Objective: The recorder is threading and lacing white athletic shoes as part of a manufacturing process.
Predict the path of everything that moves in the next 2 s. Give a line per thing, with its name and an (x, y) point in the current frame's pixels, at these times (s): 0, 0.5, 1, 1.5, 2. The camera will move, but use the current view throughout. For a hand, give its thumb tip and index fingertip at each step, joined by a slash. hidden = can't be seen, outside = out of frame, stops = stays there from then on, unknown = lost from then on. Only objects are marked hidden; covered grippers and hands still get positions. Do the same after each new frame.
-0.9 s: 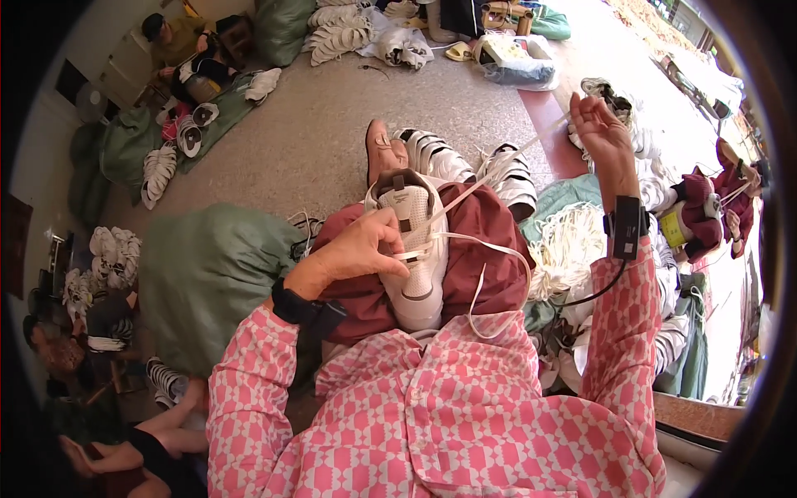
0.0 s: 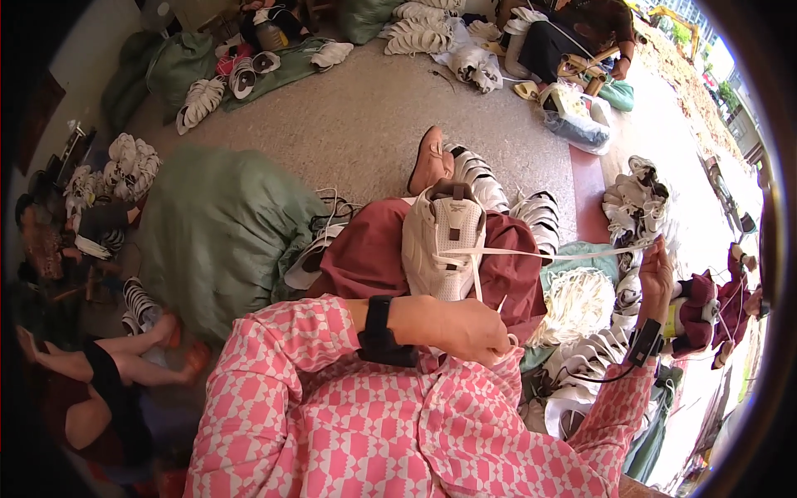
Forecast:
white shoelace: (488, 251) (466, 244) (473, 246) (495, 241) (484, 256)
white athletic shoe: (445, 249) (445, 249) (444, 263) stops
left hand: (488, 350)/(484, 342) (290, 245)/(289, 237) (448, 228)/(451, 226) (455, 233)/(455, 236) (467, 241)/(466, 231)
right hand: (659, 244)/(655, 232) (602, 224)/(605, 215) (492, 255)/(491, 242) (526, 226)/(523, 243) (509, 240)/(508, 226)

